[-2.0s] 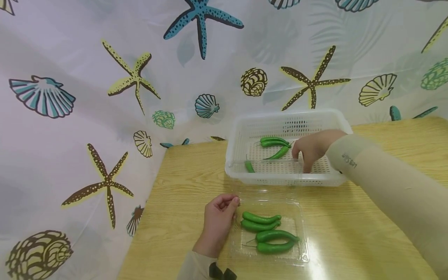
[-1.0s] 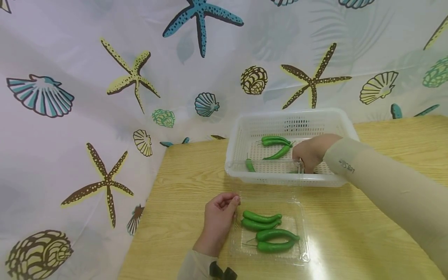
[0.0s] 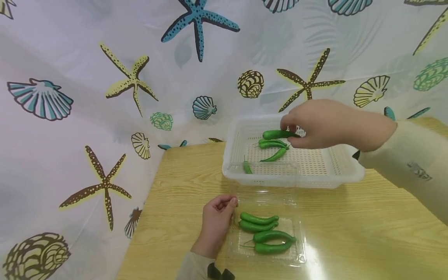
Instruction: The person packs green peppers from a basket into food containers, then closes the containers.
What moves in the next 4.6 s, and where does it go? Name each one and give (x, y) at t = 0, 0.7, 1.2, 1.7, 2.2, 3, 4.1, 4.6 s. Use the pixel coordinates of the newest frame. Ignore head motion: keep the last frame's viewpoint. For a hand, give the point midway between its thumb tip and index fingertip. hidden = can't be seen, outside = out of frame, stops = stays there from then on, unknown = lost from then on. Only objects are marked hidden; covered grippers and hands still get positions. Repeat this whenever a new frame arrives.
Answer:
green pepper: (279, 135) (261, 231) (264, 238) (264, 240) (266, 242) (269, 241) stops
right hand: (287, 140) (277, 228) (279, 237) (278, 237) (274, 230) (268, 134) (282, 160) (281, 157)

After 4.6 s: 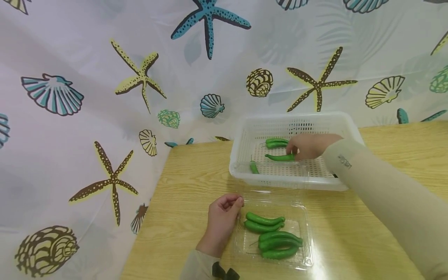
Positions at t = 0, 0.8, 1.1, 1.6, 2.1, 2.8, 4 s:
curved green pepper: (282, 158) (273, 147) (267, 168) (262, 193) (266, 224) (268, 228) (269, 228)
right hand: (289, 157) (285, 148) (280, 166) (277, 190) (280, 221) (281, 225) (277, 158)

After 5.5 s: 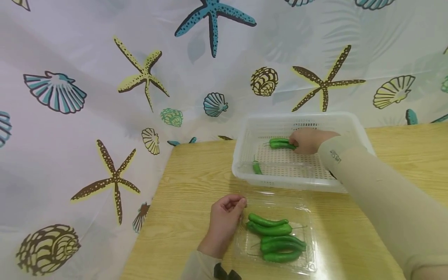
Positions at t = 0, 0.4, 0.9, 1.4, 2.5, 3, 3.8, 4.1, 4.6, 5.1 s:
thick green pepper: (281, 145) (281, 146) (281, 149) (281, 147) (276, 194) (275, 230) (276, 237) stops
right hand: (290, 148) (290, 151) (291, 152) (291, 149) (293, 196) (293, 230) (296, 238) (293, 234) (283, 133) (289, 128)

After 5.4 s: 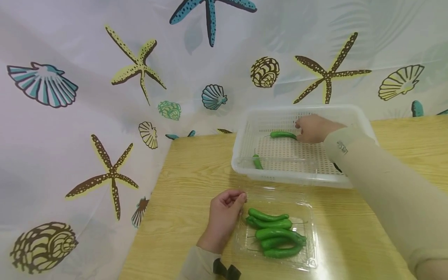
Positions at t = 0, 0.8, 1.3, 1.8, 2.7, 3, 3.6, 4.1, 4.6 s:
slender green pepper: (284, 134) (284, 134) (284, 135) (287, 126) (274, 199) (275, 215) stops
right hand: (294, 134) (295, 143) (297, 141) (304, 134) (297, 203) (294, 220) (295, 226) (293, 223) (273, 181)

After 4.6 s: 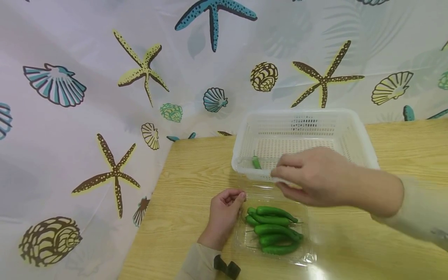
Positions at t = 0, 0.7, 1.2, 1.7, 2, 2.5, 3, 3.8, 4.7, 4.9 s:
bent green pepper: (256, 163) (256, 163) (256, 163) (256, 163) (256, 163) (259, 164) (259, 163) (261, 156) (266, 201) (267, 239)
right hand: (272, 177) (267, 149) (271, 167) (273, 168) (271, 171) (271, 170) (269, 170) (274, 164) (291, 206) (294, 238)

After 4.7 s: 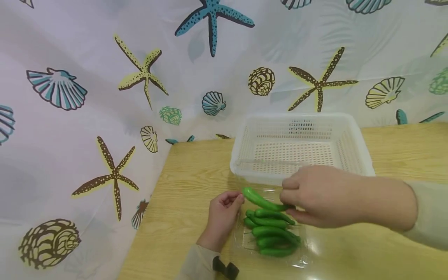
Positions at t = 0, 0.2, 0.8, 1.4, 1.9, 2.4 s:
curved green pepper: (270, 222) (270, 222) (270, 222) (270, 222) (278, 229) hidden
thick green pepper: (273, 231) (273, 231) (273, 231) (273, 231) (283, 238) hidden
slender green pepper: (274, 215) (274, 215) (274, 215) (274, 215) (282, 219) hidden
bent green pepper: (264, 202) (265, 239) (267, 248) (273, 252) (284, 259) hidden
clear plastic clamshell container: (272, 232) (272, 232) (272, 232) (272, 232) (282, 238) hidden
left hand: (244, 193) (244, 193) (244, 193) (244, 193) (252, 199) unknown
right hand: (287, 207) (291, 238) (289, 244) (300, 213) (309, 211) unknown

